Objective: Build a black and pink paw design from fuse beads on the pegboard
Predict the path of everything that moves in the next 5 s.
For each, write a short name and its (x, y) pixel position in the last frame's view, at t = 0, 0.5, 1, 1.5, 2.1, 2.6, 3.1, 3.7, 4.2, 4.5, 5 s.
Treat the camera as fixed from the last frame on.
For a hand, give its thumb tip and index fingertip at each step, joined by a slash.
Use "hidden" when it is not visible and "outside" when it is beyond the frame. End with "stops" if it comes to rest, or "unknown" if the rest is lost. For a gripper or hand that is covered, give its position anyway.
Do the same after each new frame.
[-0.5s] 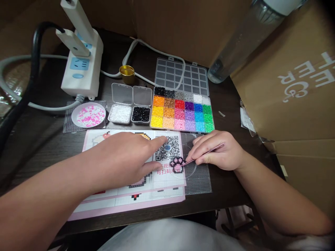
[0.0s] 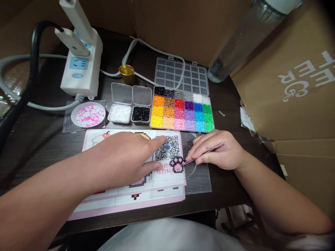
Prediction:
pink tweezers: (204, 153) (204, 154) (204, 153) (205, 151) (207, 123) (206, 124) (206, 124) (208, 124) (208, 153) (205, 155) (204, 155)
right hand: (192, 165)/(190, 163) (193, 166)/(190, 165) (193, 165)/(190, 163) (195, 164)/(192, 160) (195, 122)/(191, 121) (193, 124)/(189, 123) (192, 124)/(189, 124) (194, 123)/(190, 123) (198, 164)/(195, 162) (194, 166)/(190, 165) (193, 167)/(190, 167)

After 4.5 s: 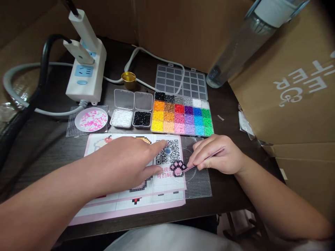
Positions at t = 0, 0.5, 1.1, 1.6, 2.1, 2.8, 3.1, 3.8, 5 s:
pink tweezers: (205, 160) (204, 160) (205, 156) (206, 128) (205, 127) (205, 127) (210, 129) (204, 159) (203, 158)
right hand: (194, 170)/(191, 169) (193, 171)/(190, 171) (195, 171)/(193, 167) (194, 127)/(190, 125) (194, 126)/(189, 125) (193, 126)/(189, 126) (198, 128)/(193, 128) (196, 171)/(191, 170) (196, 170)/(192, 166)

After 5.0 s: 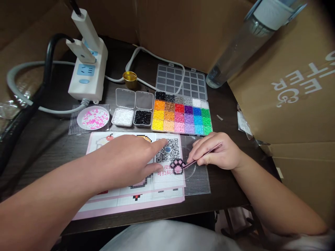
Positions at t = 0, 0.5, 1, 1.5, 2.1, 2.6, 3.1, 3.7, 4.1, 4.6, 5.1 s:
pink tweezers: (203, 155) (205, 126) (205, 126) (204, 126) (204, 127) (206, 153) (211, 141) (209, 140) (210, 140) (210, 143) (205, 149)
right hand: (195, 167)/(192, 164) (194, 126)/(190, 124) (194, 125)/(190, 125) (193, 125)/(189, 125) (192, 125)/(189, 126) (199, 160)/(194, 158) (202, 147)/(198, 147) (200, 144)/(197, 144) (199, 143)/(198, 143) (202, 149)/(200, 148) (195, 157)/(193, 156)

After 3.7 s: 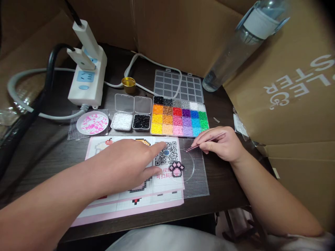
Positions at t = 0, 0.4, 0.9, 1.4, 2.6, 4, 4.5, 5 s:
pink tweezers: (206, 142) (207, 142) (207, 146) (202, 151) (200, 158) stops
right hand: (197, 147)/(195, 147) (197, 146)/(195, 146) (199, 152)/(198, 151) (193, 160)/(191, 159) (189, 168)/(188, 167) stops

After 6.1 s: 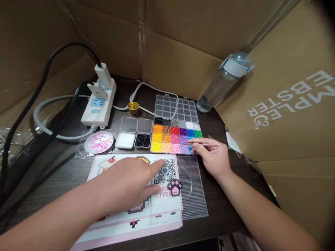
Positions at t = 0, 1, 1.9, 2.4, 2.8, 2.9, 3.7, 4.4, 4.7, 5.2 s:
pink tweezers: (200, 144) (199, 146) (200, 176) stops
right hand: (192, 143)/(189, 141) (188, 144)/(185, 144) (192, 187)/(190, 185) (191, 188)/(189, 186) stops

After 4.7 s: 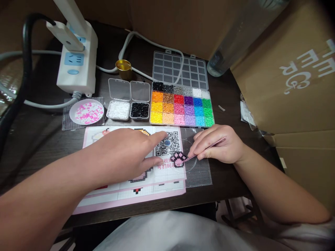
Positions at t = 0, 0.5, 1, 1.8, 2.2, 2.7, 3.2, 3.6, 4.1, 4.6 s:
pink tweezers: (205, 149) (205, 149) (205, 149) (225, 113) (221, 107) (210, 111) (206, 114) (203, 115) stops
right hand: (194, 161)/(192, 159) (194, 162)/(192, 159) (194, 161)/(191, 158) (221, 112)/(213, 110) (208, 101)/(201, 103) (194, 111)/(190, 113) (191, 112)/(188, 114) (189, 114)/(186, 115) (191, 114)/(188, 117) (190, 117)/(186, 118)

